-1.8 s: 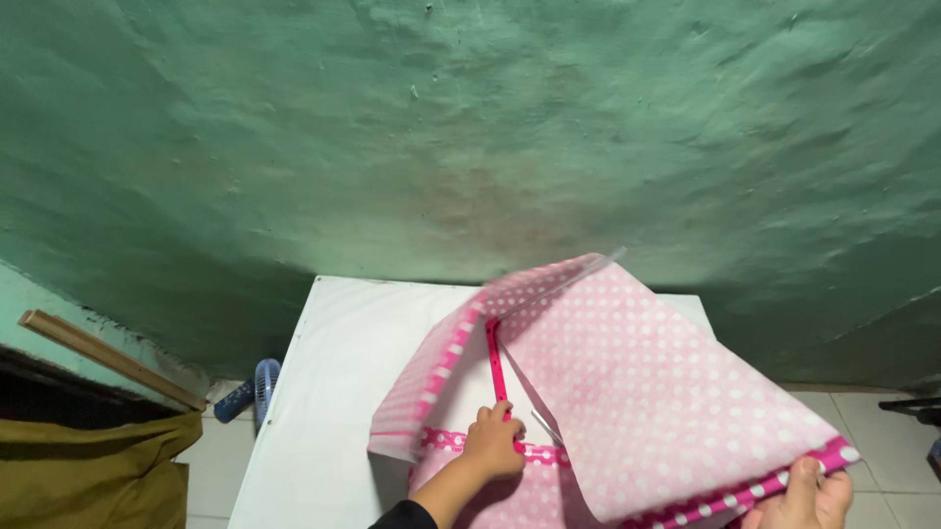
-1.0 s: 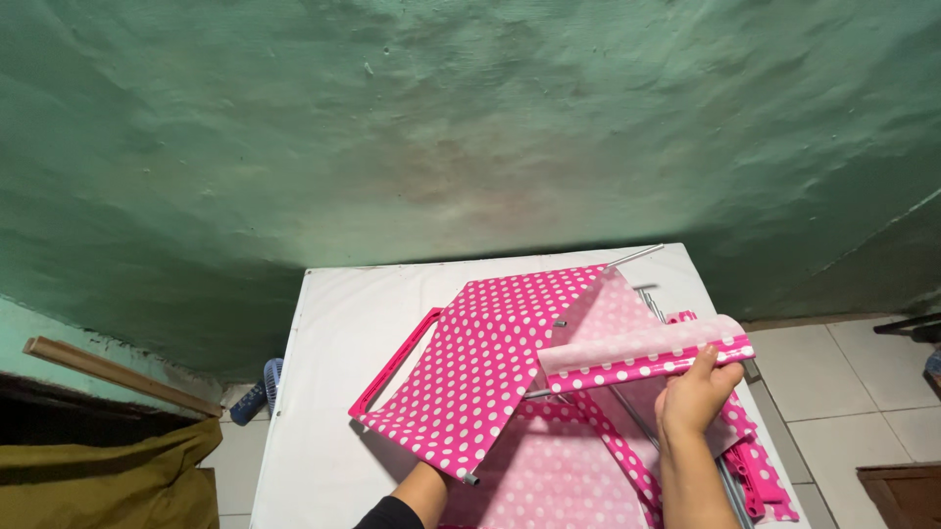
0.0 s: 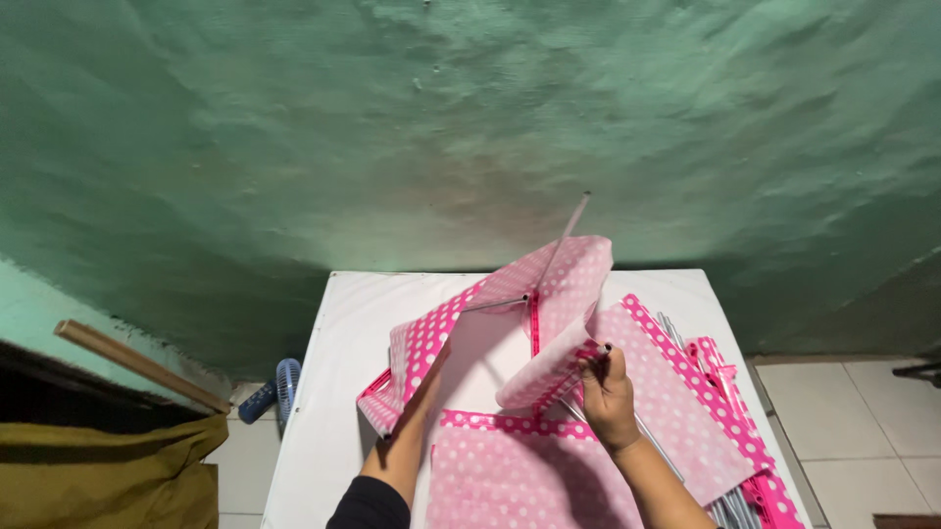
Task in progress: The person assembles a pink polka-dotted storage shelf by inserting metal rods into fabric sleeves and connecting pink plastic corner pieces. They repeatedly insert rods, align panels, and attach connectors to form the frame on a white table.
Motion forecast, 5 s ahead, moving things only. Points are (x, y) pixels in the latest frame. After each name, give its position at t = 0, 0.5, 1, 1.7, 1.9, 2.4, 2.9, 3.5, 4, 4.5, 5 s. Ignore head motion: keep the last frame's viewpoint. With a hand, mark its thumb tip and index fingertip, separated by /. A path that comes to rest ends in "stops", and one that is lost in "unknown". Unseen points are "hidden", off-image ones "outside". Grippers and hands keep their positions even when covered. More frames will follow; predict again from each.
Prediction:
pink polka-dot fabric panel with rod frame: (522, 301) (505, 311) (462, 331) (488, 278) (489, 266) (459, 260) (431, 269) (431, 266) (433, 264) (426, 254) (429, 256)
left hand: (478, 380)/(486, 363) (391, 447)/(417, 409) (303, 527)/(328, 482) (351, 401)/(345, 384) (329, 392)/(319, 377) (322, 387)/(308, 374) (337, 367)/(323, 367) (349, 382)/(335, 367) (354, 382)/(339, 367) (351, 383)/(336, 367) (347, 381)/(334, 372)
right hand: (583, 364)/(589, 353) (581, 353)/(586, 351) (581, 346)/(586, 345) (596, 342)/(598, 335) (599, 342)/(600, 333) (619, 339)/(622, 334) (586, 353)/(590, 350) (629, 297)/(617, 295) (619, 281)/(605, 322) (573, 296)/(565, 334) (620, 274)/(608, 312)

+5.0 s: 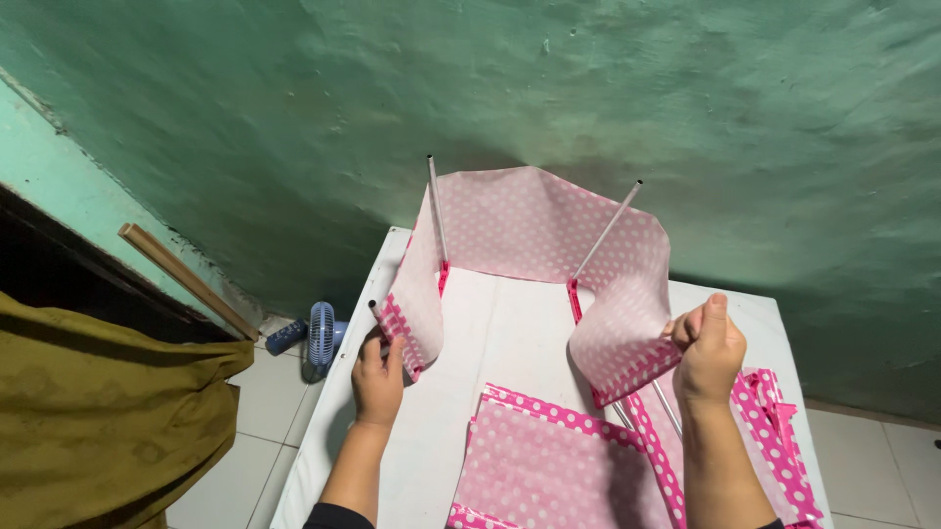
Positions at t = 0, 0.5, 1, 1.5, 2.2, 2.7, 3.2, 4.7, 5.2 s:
pink polka-dot fabric panel with rod frame: (515, 232) (564, 252) (573, 333) (566, 342) (567, 338) (564, 337) (567, 345) (574, 342) (554, 251)
left hand: (400, 342)/(388, 330) (471, 387)/(488, 367) (531, 415)/(526, 413) (550, 433)/(560, 437) (536, 430)/(541, 427) (535, 422)/(540, 421) (534, 422)/(540, 426) (495, 400)/(508, 384) (415, 320)/(409, 308)
right hand: (726, 295)/(699, 332) (753, 354)/(744, 350) (793, 396)/(785, 388) (733, 415)/(732, 405) (727, 400)/(747, 442) (750, 393)/(731, 415) (754, 416)/(735, 430) (770, 434)/(764, 421) (694, 360)/(700, 354)

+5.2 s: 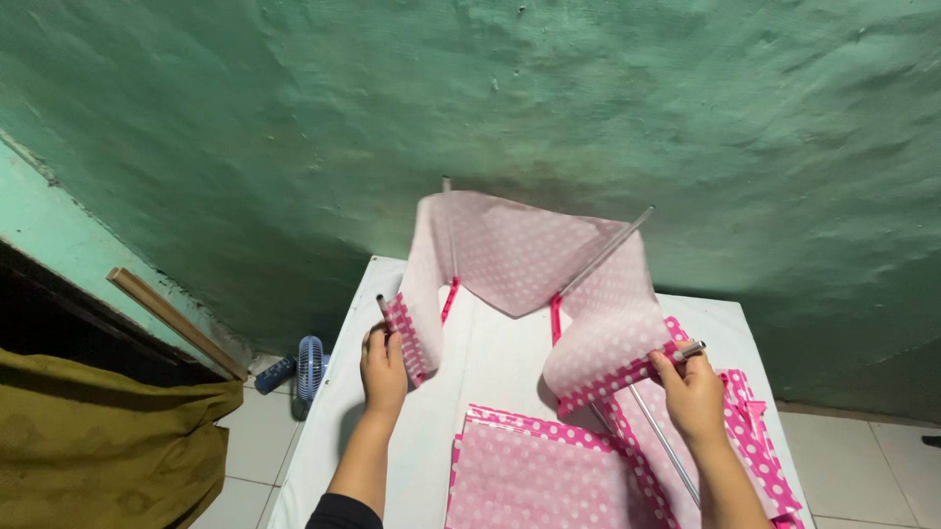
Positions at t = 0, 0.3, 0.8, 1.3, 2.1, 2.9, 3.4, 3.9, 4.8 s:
pink polka-dot fabric panel with rod frame: (522, 262) (530, 244) stops
left hand: (397, 334)/(391, 323) (399, 342)/(391, 331) (412, 351)/(403, 352) (421, 358)/(415, 361) (424, 363)/(413, 364) (435, 360)/(430, 347) (439, 363)/(431, 346) (433, 368)/(420, 357) (448, 360)/(442, 346)
right hand: (656, 354)/(662, 349) (646, 350)/(661, 344) (619, 367)/(631, 360) (662, 372)/(659, 397) (617, 387)/(633, 391) (613, 380)/(614, 377) (597, 391)/(622, 379) (603, 399)/(626, 375) (616, 388)/(627, 374)

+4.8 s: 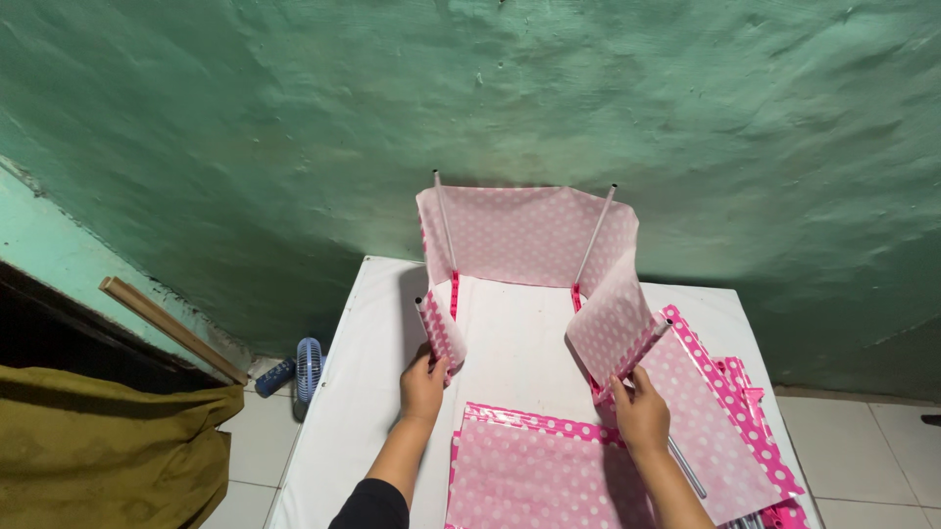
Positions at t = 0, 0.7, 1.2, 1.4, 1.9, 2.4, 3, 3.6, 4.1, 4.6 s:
pink plastic connector bar: hidden hidden hidden hidden hidden hidden (762, 478) (787, 412) (746, 389) (610, 358)
left hand: (445, 359)/(439, 344) (436, 352)/(426, 343) (450, 367)/(443, 345) (451, 369)/(444, 347) (449, 371)/(443, 347) (449, 371)/(442, 349) (449, 372)/(442, 350) (451, 373)/(438, 348) (443, 360)/(435, 341) (443, 358)/(422, 328)
right hand: (613, 379)/(624, 365) (613, 378)/(630, 364) (616, 392)/(626, 375) (617, 394)/(627, 388) (611, 393)/(632, 374) (608, 394)/(635, 370) (770, 422)/(774, 426) (789, 382)/(794, 387) (787, 346)/(780, 324) (627, 317)/(617, 301)

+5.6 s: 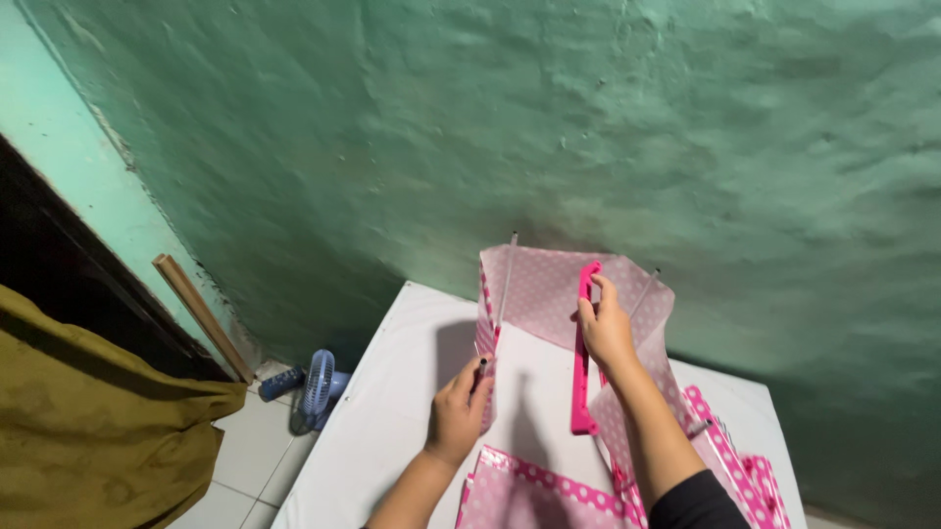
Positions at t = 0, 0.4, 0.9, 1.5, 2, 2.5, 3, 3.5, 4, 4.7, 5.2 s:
pink polka-dot fabric panel with rod frame: (551, 301) (597, 290) (594, 282) (591, 282) (587, 289) (588, 287) (588, 288) (581, 289) (579, 294) stops
pink plastic connector bar: (582, 350) (551, 285) (546, 286) (539, 286) (522, 291) (523, 289) (524, 294) (520, 292) (503, 270) (510, 275) (515, 279)
left hand: (489, 379)/(484, 355) (492, 380)/(493, 358) (496, 376)/(497, 353) (498, 379)/(499, 354) (499, 365)/(495, 342) (503, 362)/(493, 338) (501, 362)/(498, 332) (505, 363)/(498, 330) (495, 368)/(490, 353) (498, 366)/(499, 352) (497, 368)/(499, 354)
right hand: (581, 299)/(592, 276) (538, 238)/(532, 228) (529, 243)/(527, 233) (525, 247)/(528, 239) (520, 248)/(525, 245) (522, 249)/(527, 245) (496, 252)/(505, 227) (490, 291)/(478, 284) (457, 295)/(445, 294) (442, 307)/(454, 316) (441, 311)/(460, 317)

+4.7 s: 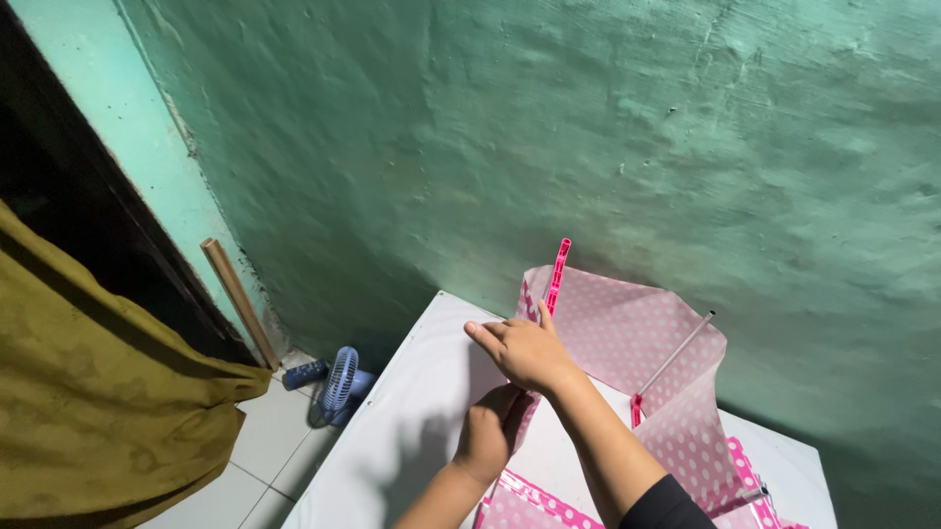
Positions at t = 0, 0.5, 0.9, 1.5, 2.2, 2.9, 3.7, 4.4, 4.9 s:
pink polka-dot fabric panel with rod frame: (617, 335) (617, 337) (650, 331) (596, 331) (594, 329) (632, 324) (626, 330) (601, 333) (591, 397)
pink plastic connector bar: (548, 306) (552, 310) (528, 305) (559, 329) (565, 339) (556, 329) (570, 310) (550, 318) (548, 309)
left hand: (525, 401)/(528, 386) (524, 404)/(527, 388) (503, 395)/(505, 383) (528, 423)/(523, 404) (535, 426)/(531, 411) (533, 421)/(524, 403) (527, 422)/(526, 402) (521, 412)/(511, 385) (515, 410)/(513, 385)
right hand: (474, 332)/(483, 341) (471, 335)/(489, 341) (571, 275)/(569, 265) (559, 223)/(572, 242) (555, 233)/(559, 274) (502, 266)/(504, 284) (485, 347)/(472, 332) (654, 296)/(681, 256) outside

